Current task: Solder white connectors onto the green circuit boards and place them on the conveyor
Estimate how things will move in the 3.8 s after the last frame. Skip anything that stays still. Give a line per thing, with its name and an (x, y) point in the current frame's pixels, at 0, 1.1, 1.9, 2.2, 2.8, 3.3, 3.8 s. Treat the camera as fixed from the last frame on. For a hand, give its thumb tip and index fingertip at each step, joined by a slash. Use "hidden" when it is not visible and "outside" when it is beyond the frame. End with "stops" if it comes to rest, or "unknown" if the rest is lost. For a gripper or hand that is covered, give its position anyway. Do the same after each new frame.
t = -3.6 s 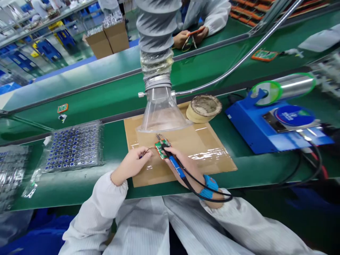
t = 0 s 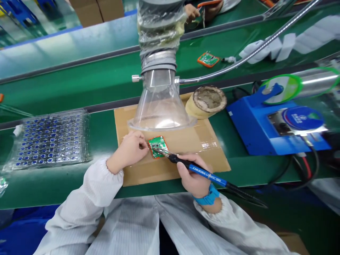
blue and black soldering iron: (194, 168) (190, 172) (209, 164) (207, 161) (208, 164) (202, 164) (201, 163)
green circuit board with orange rim: (158, 147) (157, 145) (158, 146) (160, 147) (118, 111) (79, 70) (79, 70)
left hand: (146, 147)/(145, 153) (146, 148)/(147, 153) (145, 148)/(146, 154) (146, 149)/(145, 153) (106, 104)/(105, 105) (89, 136)/(88, 150) (52, 127)/(56, 126)
right hand: (177, 161)/(179, 159) (173, 163)/(174, 162) (193, 157)/(194, 156) (193, 155)/(193, 153) (192, 156)/(193, 154) (188, 158)/(192, 158) (185, 156)/(190, 156)

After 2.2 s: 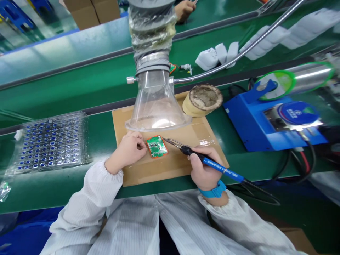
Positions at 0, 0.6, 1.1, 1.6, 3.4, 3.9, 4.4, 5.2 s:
blue and black soldering iron: (205, 159) (206, 162) (200, 162) (198, 161) (207, 164) (187, 162) (161, 164) (177, 162)
green circuit board with orange rim: (156, 147) (113, 113) (26, 96) stops
green circuit board with orange rim: (173, 69) (173, 69) (173, 69) (173, 69) hidden (150, 146) (152, 147) (156, 146)
left hand: (145, 149)/(144, 154) (104, 107)/(103, 108) (88, 138)/(87, 153) (52, 131)/(55, 129) unknown
right hand: (190, 153)/(191, 152) (189, 154)/(190, 152) (186, 157)/(190, 157) (183, 155)/(188, 155) (188, 157)/(190, 153) (170, 156)/(171, 149) (155, 160)/(150, 151) (156, 157)/(161, 150)

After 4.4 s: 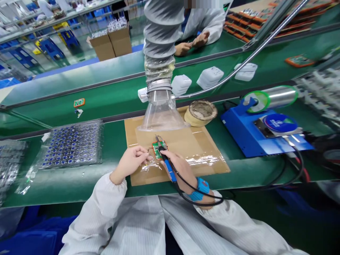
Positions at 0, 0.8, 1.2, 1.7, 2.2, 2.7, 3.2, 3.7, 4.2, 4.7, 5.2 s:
blue and black soldering iron: (167, 164) (181, 160) (195, 165) (194, 168) (193, 170) (192, 171) (207, 163) (208, 163) (206, 163) (208, 163) (222, 159)
green circuit board with orange rim: (159, 149) (164, 146) (165, 149) (165, 148) (165, 148) (165, 148) (165, 148) (155, 149) (131, 114) (122, 81) (97, 88)
left hand: (151, 154)/(148, 156) (161, 156)/(159, 161) (154, 150)/(153, 155) (154, 152)/(154, 156) (155, 152)/(154, 156) (155, 151)/(154, 156) (155, 151)/(154, 156) (148, 153)/(144, 154) (130, 116)/(125, 118) (118, 85)/(117, 83) (136, 148)/(135, 153)
right hand: (162, 161)/(158, 153) (163, 156)/(168, 150) (179, 159)/(182, 152) (179, 162)/(180, 160) (178, 164)/(178, 161) (179, 165)/(179, 162) (194, 156)/(193, 155) (193, 157)/(194, 155) (192, 157)/(192, 156) (193, 156)/(193, 155) (208, 150)/(208, 147)

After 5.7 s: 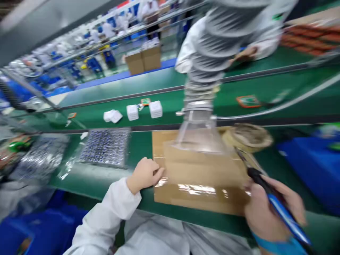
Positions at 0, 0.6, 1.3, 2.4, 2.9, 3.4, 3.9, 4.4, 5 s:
blue and black soldering iron: (274, 200) (241, 191) (244, 195) (268, 195) (266, 193) (256, 195) (198, 185) (198, 192) (201, 190)
green circuit board with orange rim: (248, 102) (248, 102) (248, 102) (248, 102) (237, 88) (221, 116) (199, 169) (201, 180) (193, 174)
left hand: (158, 168)/(152, 174) (104, 140)/(105, 139) (105, 134)/(105, 135) (125, 120)/(122, 123) (207, 111)/(202, 108) (156, 139)/(153, 140) (164, 169)/(164, 168) (177, 174)/(169, 174) (188, 183)/(178, 185)
right hand: (240, 181)/(250, 175) (222, 181)/(228, 177) (223, 182)/(227, 178) (245, 182)/(248, 177) (245, 182)/(249, 172) (234, 182)/(238, 175) (191, 180)/(188, 170) (188, 185)/(186, 173) (185, 181)/(188, 174)

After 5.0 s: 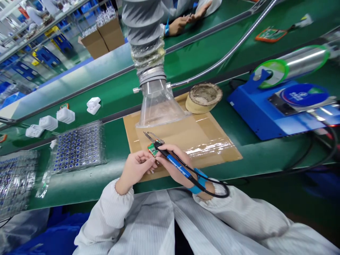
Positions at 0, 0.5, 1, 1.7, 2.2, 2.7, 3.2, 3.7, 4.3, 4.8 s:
blue and black soldering iron: (173, 160) (171, 158) (173, 158) (174, 156) (173, 156) (180, 152) (192, 161) (189, 162) (188, 165) (188, 166)
green circuit board with orange rim: (154, 149) (153, 148) (154, 149) (154, 148) (154, 148) (157, 150) (161, 151) (163, 152) stops
left hand: (159, 159)/(154, 163) (159, 160)/(153, 165) (159, 160)/(156, 164) (157, 158)/(156, 161) (156, 158)/(156, 163) (150, 156)/(150, 161) stops
right hand: (158, 157)/(159, 150) (157, 158)/(157, 149) (158, 154)/(160, 149) (158, 154)/(160, 148) (158, 156)/(160, 147) (164, 150)/(168, 142) (176, 159)/(176, 156) (173, 160)/(175, 159) stops

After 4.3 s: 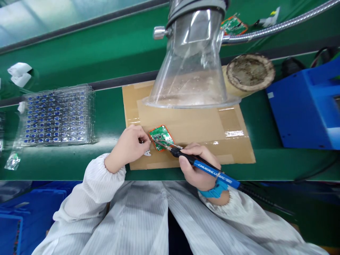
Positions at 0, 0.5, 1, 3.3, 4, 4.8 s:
blue and black soldering iron: (199, 164) (200, 165) (201, 166) (234, 164) (176, 152) (182, 153)
green circuit board with orange rim: (161, 137) (161, 137) (161, 138) (84, 45) stops
green circuit board with orange rim: (234, 27) (234, 27) hidden (138, 63) (158, 137) (160, 141)
left hand: (147, 141)/(146, 148) (147, 141)/(146, 148) (146, 142)/(145, 148) (122, 85)/(120, 87) (73, 119)/(81, 114) (58, 110)/(60, 114)
right hand: (178, 155)/(182, 156) (178, 157)/(182, 156) (179, 157)/(182, 156) (210, 150)/(217, 148) (165, 147)/(165, 134) (168, 148)/(170, 134)

